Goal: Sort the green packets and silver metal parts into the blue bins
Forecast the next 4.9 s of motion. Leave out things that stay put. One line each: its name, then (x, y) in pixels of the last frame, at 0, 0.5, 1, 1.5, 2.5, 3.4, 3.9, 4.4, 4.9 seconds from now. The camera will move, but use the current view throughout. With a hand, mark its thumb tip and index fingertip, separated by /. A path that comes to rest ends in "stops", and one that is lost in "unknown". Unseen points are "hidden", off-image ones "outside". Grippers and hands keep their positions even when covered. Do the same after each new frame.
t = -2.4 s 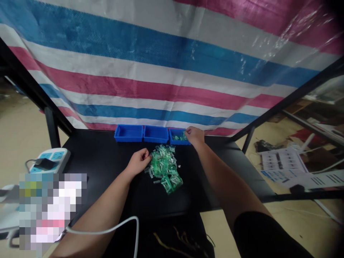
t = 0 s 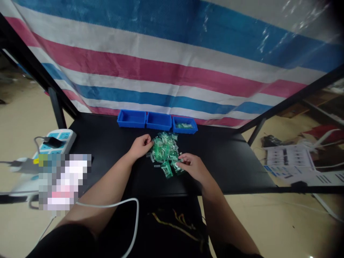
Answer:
green packet: (177, 167) (189, 152) (201, 153) (184, 169) (222, 153) (187, 124) (179, 124) stops
right hand: (177, 163)/(178, 160) (192, 150)/(195, 143) (205, 144)/(213, 140) (184, 173)/(185, 163) (223, 152)/(223, 155) (191, 120)/(193, 119) (183, 123)/(182, 123) (182, 125)/(180, 125) (182, 126)/(181, 127)

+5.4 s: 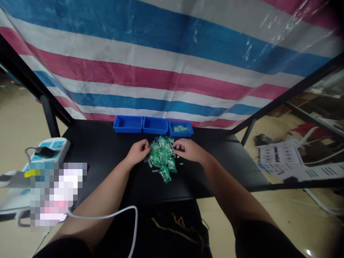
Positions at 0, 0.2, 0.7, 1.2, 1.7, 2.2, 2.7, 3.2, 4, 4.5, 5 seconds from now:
green packet: (171, 165) (171, 165) (174, 162) (226, 157) (185, 134) (175, 127) (174, 129) (176, 129) (180, 128) stops
green packet: hidden hidden hidden hidden hidden hidden hidden hidden (165, 144) (156, 146) (226, 168)
left hand: (151, 148)/(145, 150) (151, 148)/(145, 150) (151, 148)/(145, 150) (151, 149)/(145, 150) (151, 149)/(145, 150) (150, 148)/(145, 150) (151, 148)/(145, 150) (151, 148)/(145, 150) (152, 146)/(147, 147) (156, 148)/(154, 145) (150, 142)/(149, 145)
right hand: (176, 151)/(174, 148) (174, 170)/(172, 159) (180, 161)/(177, 159) (208, 147)/(205, 154) (186, 131)/(190, 132) (175, 127)/(176, 124) (174, 129)/(173, 131) (175, 130)/(171, 130) (166, 142)/(167, 138) (157, 148)/(158, 147) (194, 149)/(192, 156)

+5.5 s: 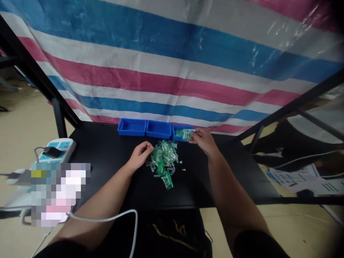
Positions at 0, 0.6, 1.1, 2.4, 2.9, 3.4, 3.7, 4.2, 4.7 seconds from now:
green packet: (185, 134) (182, 129) (182, 130) (180, 132) (179, 133) (184, 132) stops
green packet: hidden hidden hidden hidden hidden (168, 149) (169, 144) (171, 145) (194, 145)
right hand: (188, 132)/(191, 132) (181, 127)/(183, 125) (185, 128)/(186, 124) (184, 131)/(182, 129) (183, 133)/(180, 133) (170, 152)/(172, 145) (172, 145)/(172, 141) (175, 145)/(176, 147) (204, 146)/(200, 154)

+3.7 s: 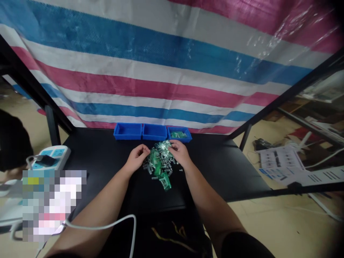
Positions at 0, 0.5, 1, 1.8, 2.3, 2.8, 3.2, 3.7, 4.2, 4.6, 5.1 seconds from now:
green packet: (166, 147) (167, 148) (189, 146) (180, 134) (177, 135) (176, 135) (179, 135) (179, 135) (179, 135) (179, 135) hidden
green packet: hidden hidden hidden hidden hidden hidden (167, 150) (170, 151) (234, 169) (193, 144) (183, 133)
right hand: (168, 148)/(168, 143) (171, 147)/(172, 149) (198, 147)/(195, 154) (186, 133)/(185, 132) (182, 135)/(181, 134) (182, 134)/(179, 134) (170, 151)/(170, 146) (174, 151)/(173, 151) (210, 150)/(208, 158) (196, 142)/(195, 142) (189, 130)/(188, 129)

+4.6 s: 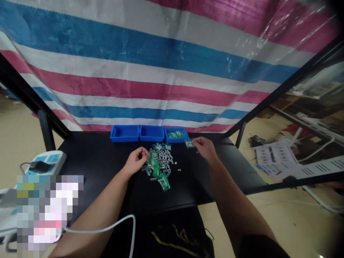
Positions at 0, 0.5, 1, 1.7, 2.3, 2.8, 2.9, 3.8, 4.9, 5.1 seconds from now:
green packet: (190, 143) (180, 133) (176, 134) (179, 134) (179, 134) (179, 134) (179, 134) (179, 134) hidden hidden
green packet: (155, 169) (155, 169) (155, 169) (155, 169) (155, 169) (156, 162) (157, 160) (194, 157) (177, 134) (176, 133)
right hand: (193, 141)/(193, 141) (186, 129)/(185, 129) (181, 133)/(179, 134) (164, 156)/(163, 151) (159, 166)/(157, 165) (160, 161)/(160, 161) (161, 157)/(161, 157) (186, 146)/(185, 150) (182, 132)/(182, 131) (181, 133)/(181, 133)

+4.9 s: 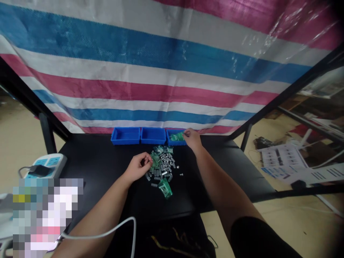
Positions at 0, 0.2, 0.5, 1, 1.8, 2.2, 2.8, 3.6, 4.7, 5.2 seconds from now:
green packet: (166, 189) (166, 189) (166, 189) (166, 189) (166, 189) (166, 189) (166, 189) (165, 188) (161, 166) (154, 158)
left hand: (152, 162)/(151, 162) (152, 162)/(151, 162) (152, 163)/(151, 162) (152, 162)/(151, 163) (152, 162)/(151, 163) (152, 162)/(151, 162) (152, 163)/(151, 163) (153, 165)/(152, 165) (159, 174)/(160, 162) (153, 160)/(154, 158)
right hand: (184, 134)/(184, 134) (183, 135)/(183, 135) (182, 136)/(182, 135) (181, 137)/(181, 133) (182, 138)/(182, 138) (182, 139)/(179, 138) (178, 138)/(178, 140) (167, 185)/(171, 181) (162, 162)/(166, 165) (156, 162)/(159, 153)

